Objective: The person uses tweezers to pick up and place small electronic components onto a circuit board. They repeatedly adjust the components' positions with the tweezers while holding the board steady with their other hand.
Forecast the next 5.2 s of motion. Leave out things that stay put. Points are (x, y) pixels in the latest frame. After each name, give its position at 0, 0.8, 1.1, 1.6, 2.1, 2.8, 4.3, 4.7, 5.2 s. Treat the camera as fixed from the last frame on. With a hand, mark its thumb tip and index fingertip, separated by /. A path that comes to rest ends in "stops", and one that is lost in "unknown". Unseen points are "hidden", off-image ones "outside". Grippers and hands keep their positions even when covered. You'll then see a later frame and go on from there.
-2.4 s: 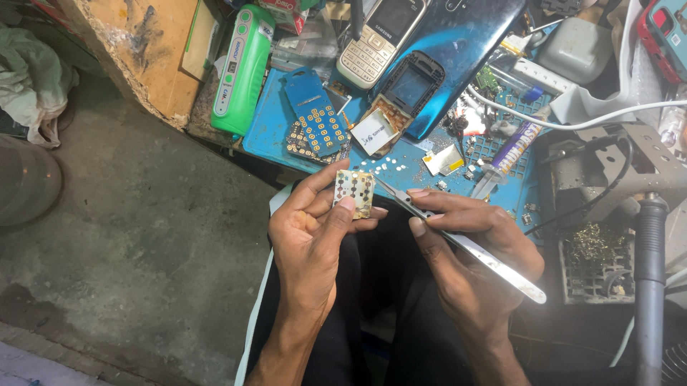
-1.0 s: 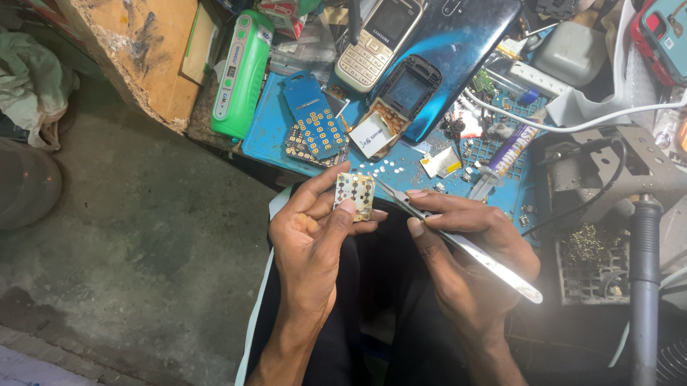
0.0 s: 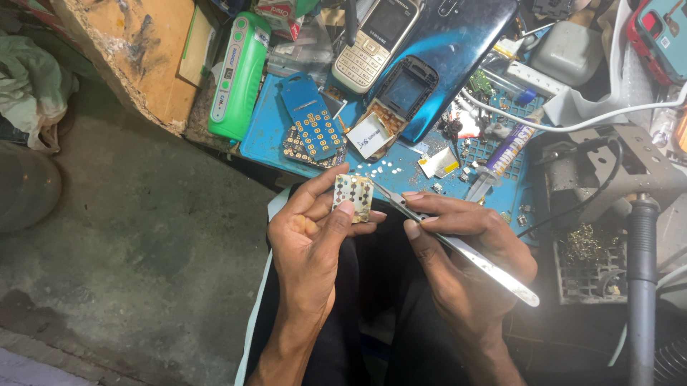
small white keypad board: (352, 197) (353, 195) (353, 195) (355, 195) (367, 199) (373, 204) (358, 196) stops
metal tweezers: (456, 243) (457, 242) (457, 243) (476, 227) (468, 214) (463, 209) (500, 217) (479, 221) (464, 219)
left hand: (351, 202)/(347, 166) (352, 200)/(348, 164) (351, 199)/(347, 163) (353, 201)/(347, 159) (363, 207)/(357, 162) (369, 210)/(364, 166) (355, 200)/(356, 167) stops
right hand: (410, 224)/(429, 225) (411, 223)/(430, 222) (411, 224)/(430, 225) (430, 213)/(449, 203) (430, 195)/(417, 182) (399, 198)/(401, 190) (447, 191)/(450, 180) (435, 197)/(445, 183) (421, 199)/(431, 183)

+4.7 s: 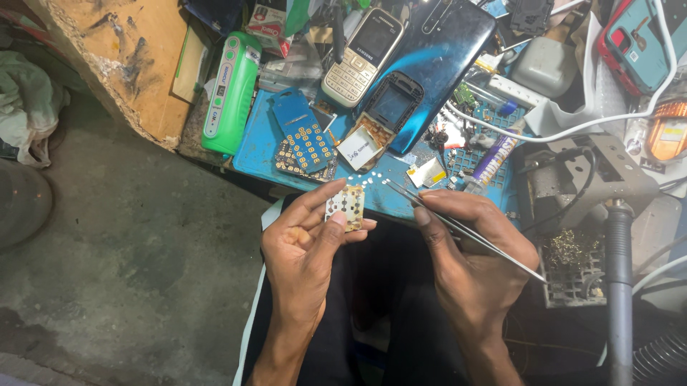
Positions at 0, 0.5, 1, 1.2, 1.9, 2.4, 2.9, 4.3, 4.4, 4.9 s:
metal tweezers: (464, 231) (449, 229) (443, 229) (443, 229) (449, 235) (437, 250) (433, 255) (427, 257) (427, 256) (438, 251)
left hand: (344, 211)/(343, 180) (343, 211)/(341, 180) (344, 209)/(342, 180) (344, 209)/(342, 180) (343, 210)/(338, 174) (345, 209)/(333, 164) stops
right hand: (421, 208)/(430, 194) (408, 210)/(417, 195) (403, 208)/(410, 194) (404, 208)/(411, 196) (410, 213)/(415, 206) (394, 226)/(402, 221) (389, 229)/(394, 226) (383, 232)/(389, 227) (384, 232)/(390, 227) (392, 229)/(402, 220)

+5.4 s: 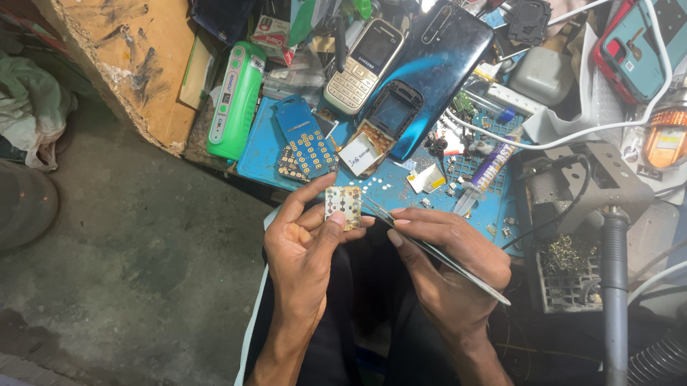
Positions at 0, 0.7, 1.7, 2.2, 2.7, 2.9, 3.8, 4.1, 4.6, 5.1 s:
right hand: (392, 233)/(400, 223) (395, 230)/(404, 223) (404, 225)/(411, 220) (400, 222)/(407, 217) (386, 231)/(393, 224) (386, 231)/(392, 226) (391, 229)/(401, 222) stops

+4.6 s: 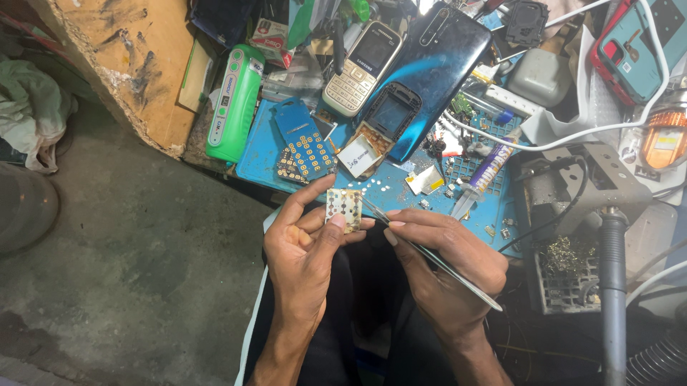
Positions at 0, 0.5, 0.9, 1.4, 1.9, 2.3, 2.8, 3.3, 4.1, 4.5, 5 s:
metal tweezers: (433, 255) (436, 253) (439, 251) (439, 252) (440, 249) (445, 244) (454, 228) (456, 217) (450, 223) (447, 220) (444, 223)
right hand: (387, 231)/(397, 224) (393, 231)/(400, 223) (397, 229)/(405, 222) (395, 230)/(405, 222) (397, 227)/(404, 221) (402, 224)/(410, 217) (406, 213)/(414, 201) (408, 203)/(415, 196) (403, 211)/(410, 198) stops

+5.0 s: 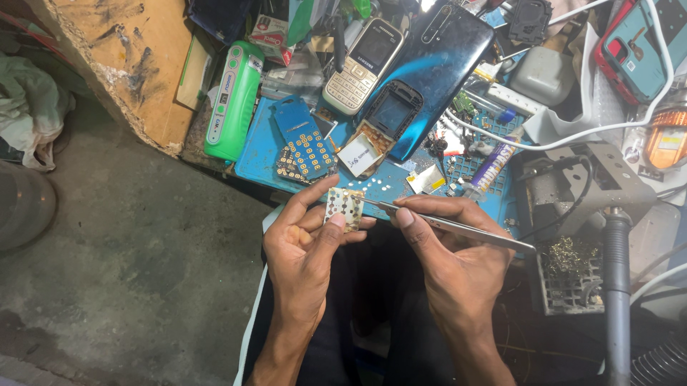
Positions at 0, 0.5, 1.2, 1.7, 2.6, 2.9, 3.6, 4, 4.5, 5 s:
metal tweezers: (445, 224) (451, 238) (441, 253) (442, 250) (444, 249) (444, 249) (447, 246) (441, 246) (435, 251) (435, 252)
left hand: (342, 214)/(337, 176) (341, 214)/(336, 176) (340, 214)/(335, 176) (340, 214)/(335, 175) (341, 216)/(336, 176) (341, 215)/(336, 175) (331, 211)/(323, 175) stops
right hand: (404, 214)/(411, 202) (406, 220)/(413, 211) (391, 233)/(402, 225) (394, 230)/(405, 222) (397, 228)/(407, 220) (396, 228)/(408, 221) (405, 229)/(413, 214) (399, 231)/(408, 215) (395, 234)/(402, 222) (396, 233)/(403, 222)

